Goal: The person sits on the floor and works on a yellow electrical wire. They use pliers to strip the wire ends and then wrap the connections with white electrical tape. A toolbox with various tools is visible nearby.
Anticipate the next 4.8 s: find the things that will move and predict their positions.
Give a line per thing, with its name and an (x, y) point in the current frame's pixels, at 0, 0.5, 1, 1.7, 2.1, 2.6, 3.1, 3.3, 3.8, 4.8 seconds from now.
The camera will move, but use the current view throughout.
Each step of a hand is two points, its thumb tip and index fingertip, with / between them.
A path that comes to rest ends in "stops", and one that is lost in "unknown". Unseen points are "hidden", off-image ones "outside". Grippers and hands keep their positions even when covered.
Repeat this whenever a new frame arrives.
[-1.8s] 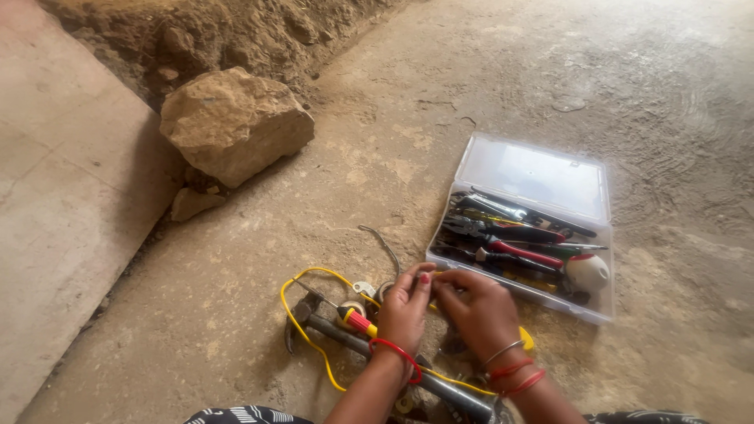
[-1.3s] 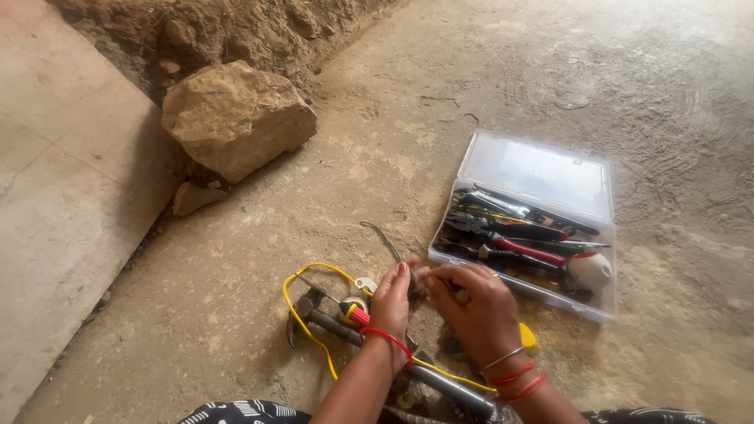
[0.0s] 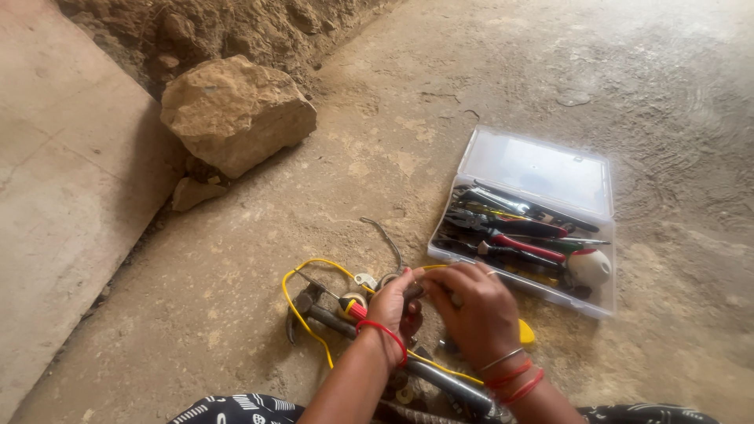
small plastic pouch of metal hardware: (415, 291) (406, 287) (415, 296) (414, 298) (411, 302) (408, 298) (417, 301) (443, 288) (404, 305) (403, 304)
left hand: (407, 269)/(425, 274) (389, 264)/(416, 259) (401, 268)/(430, 269) (399, 273)/(429, 276) (397, 276)/(424, 279) (390, 275)/(418, 276) (397, 264)/(428, 267) (386, 261)/(426, 263) (376, 268)/(419, 271) (366, 270)/(414, 268)
right hand: (428, 286)/(432, 278) (418, 295)/(422, 285) (423, 288)/(423, 278) (424, 289)/(423, 283) (423, 292)/(421, 287) (416, 297)/(418, 291) (417, 311)/(421, 289) (438, 279)/(438, 266) (412, 308)/(411, 298) (399, 319)/(406, 295)

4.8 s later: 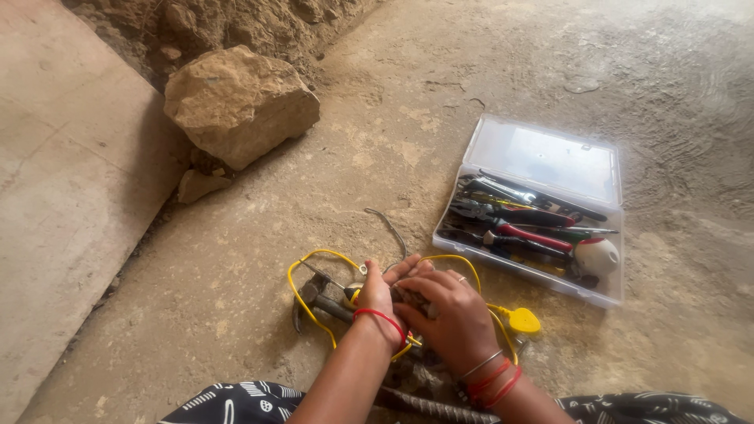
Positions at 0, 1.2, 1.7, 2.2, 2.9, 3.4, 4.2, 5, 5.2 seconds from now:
small plastic pouch of metal hardware: (405, 294) (411, 290) (412, 289) (451, 274) (458, 306) (436, 283) (435, 284) (424, 278) (422, 280)
left hand: (368, 261)/(417, 259) (392, 261)/(415, 257) (384, 259)/(415, 265) (433, 268)/(436, 258) (445, 265)/(436, 248) (435, 276)/(429, 269) (434, 276)/(432, 266) (424, 259)/(421, 248) (418, 256)/(419, 250)
right hand: (401, 309)/(408, 285) (425, 280)/(426, 268) (418, 280)/(421, 272) (450, 254)/(455, 253) (452, 262)/(441, 256) (440, 261)/(441, 253) (440, 255)/(443, 252) (434, 269)/(432, 258) (434, 276)/(435, 261)

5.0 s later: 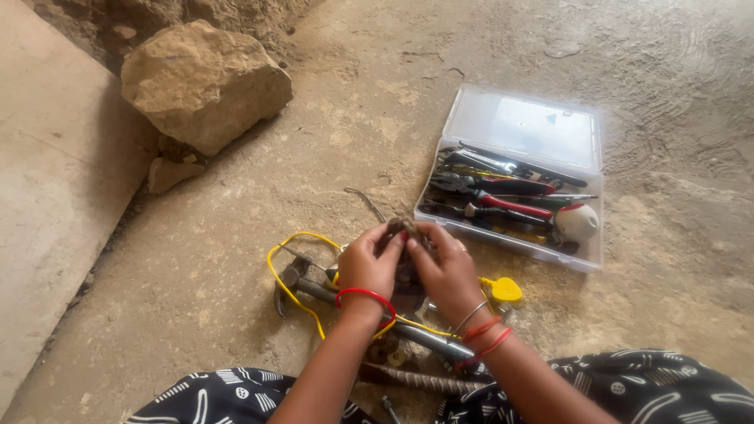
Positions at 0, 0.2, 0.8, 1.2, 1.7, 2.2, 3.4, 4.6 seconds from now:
small plastic pouch of metal hardware: (404, 253) (401, 255) (403, 259) (410, 263) (424, 231) (443, 238) (449, 259) (623, 300)
left hand: (403, 234)/(400, 224) (397, 232)/(399, 226) (390, 232)/(391, 233) (392, 229)/(397, 245) (380, 239)/(389, 248) (394, 248)/(401, 263) (426, 248)/(426, 261) (428, 238)/(427, 235)
right hand: (413, 244)/(411, 233) (412, 251)/(413, 235) (417, 250)/(412, 232) (420, 243)/(412, 226) (407, 265)/(396, 253) (421, 283)/(408, 272) (442, 270)/(453, 240) (611, 258)/(599, 252)

